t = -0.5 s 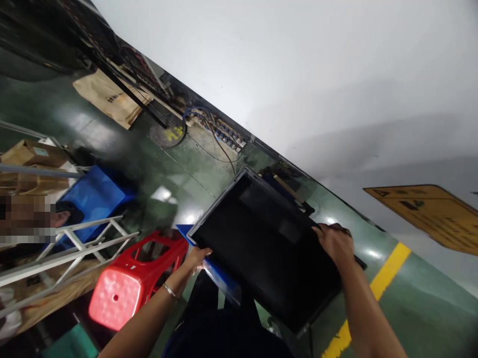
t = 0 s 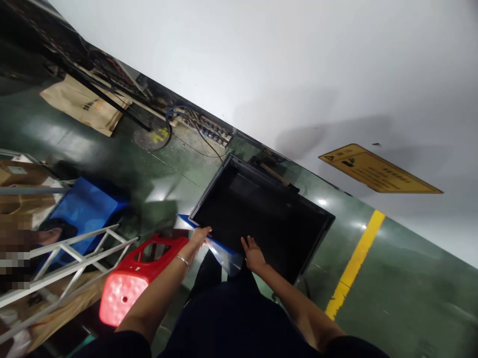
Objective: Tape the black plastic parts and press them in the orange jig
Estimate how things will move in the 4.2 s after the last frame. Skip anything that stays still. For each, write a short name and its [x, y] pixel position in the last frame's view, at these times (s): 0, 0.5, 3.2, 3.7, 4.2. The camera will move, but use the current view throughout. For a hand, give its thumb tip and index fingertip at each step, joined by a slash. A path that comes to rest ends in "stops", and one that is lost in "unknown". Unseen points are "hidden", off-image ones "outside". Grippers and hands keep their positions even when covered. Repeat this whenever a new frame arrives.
black plastic bin: [261, 221] [261, 217] [257, 314] stops
blue plastic sheet: [214, 246] [181, 265] [186, 291] outside outside
clear plastic bag: [213, 261] [195, 271] hidden outside [344, 341]
left hand: [210, 228]/[211, 231] [187, 242]/[186, 243] unknown
right hand: [249, 263]/[242, 239] [239, 259]/[235, 240] [231, 271]/[228, 268] unknown

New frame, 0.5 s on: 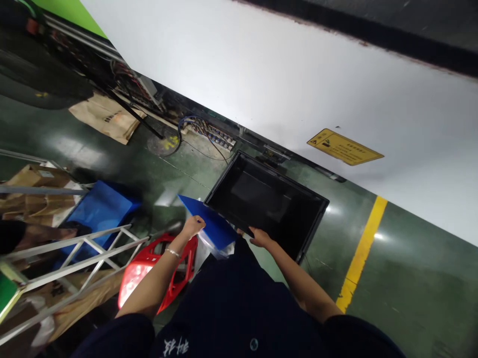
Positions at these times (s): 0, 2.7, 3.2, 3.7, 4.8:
black plastic bin: [267, 206] [270, 254] stops
blue plastic sheet: [211, 223] [210, 256] [269, 313] stops
clear plastic bag: [213, 249] hidden [162, 255] [322, 231] [261, 198]
right hand: [249, 241]/[245, 227] [242, 251]/[240, 250] unknown

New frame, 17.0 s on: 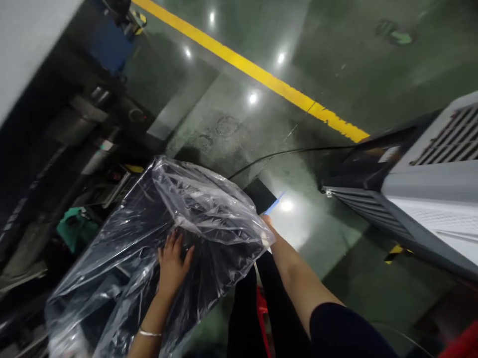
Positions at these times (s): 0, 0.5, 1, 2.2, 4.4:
blue plastic sheet: hidden hidden [83, 316] [201, 223] hidden
clear plastic bag: [164, 259] [148, 275] [122, 301] stops
left hand: [190, 246]/[182, 234] [155, 286]/[151, 274] outside [191, 253]/[181, 239] unknown

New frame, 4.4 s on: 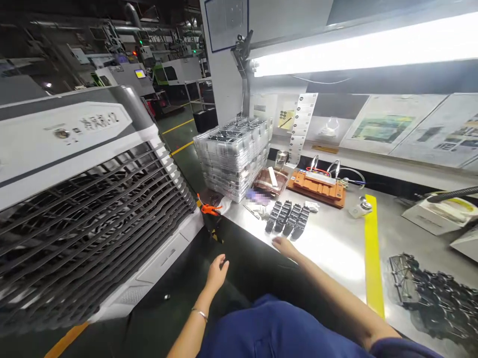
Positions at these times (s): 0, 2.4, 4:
clear tray of black parts: [233, 133] [239, 149] hidden
left hand: [223, 261]/[222, 255] [191, 172]/[191, 164] unknown
right hand: [274, 245]/[271, 249] [283, 144]/[277, 139] unknown

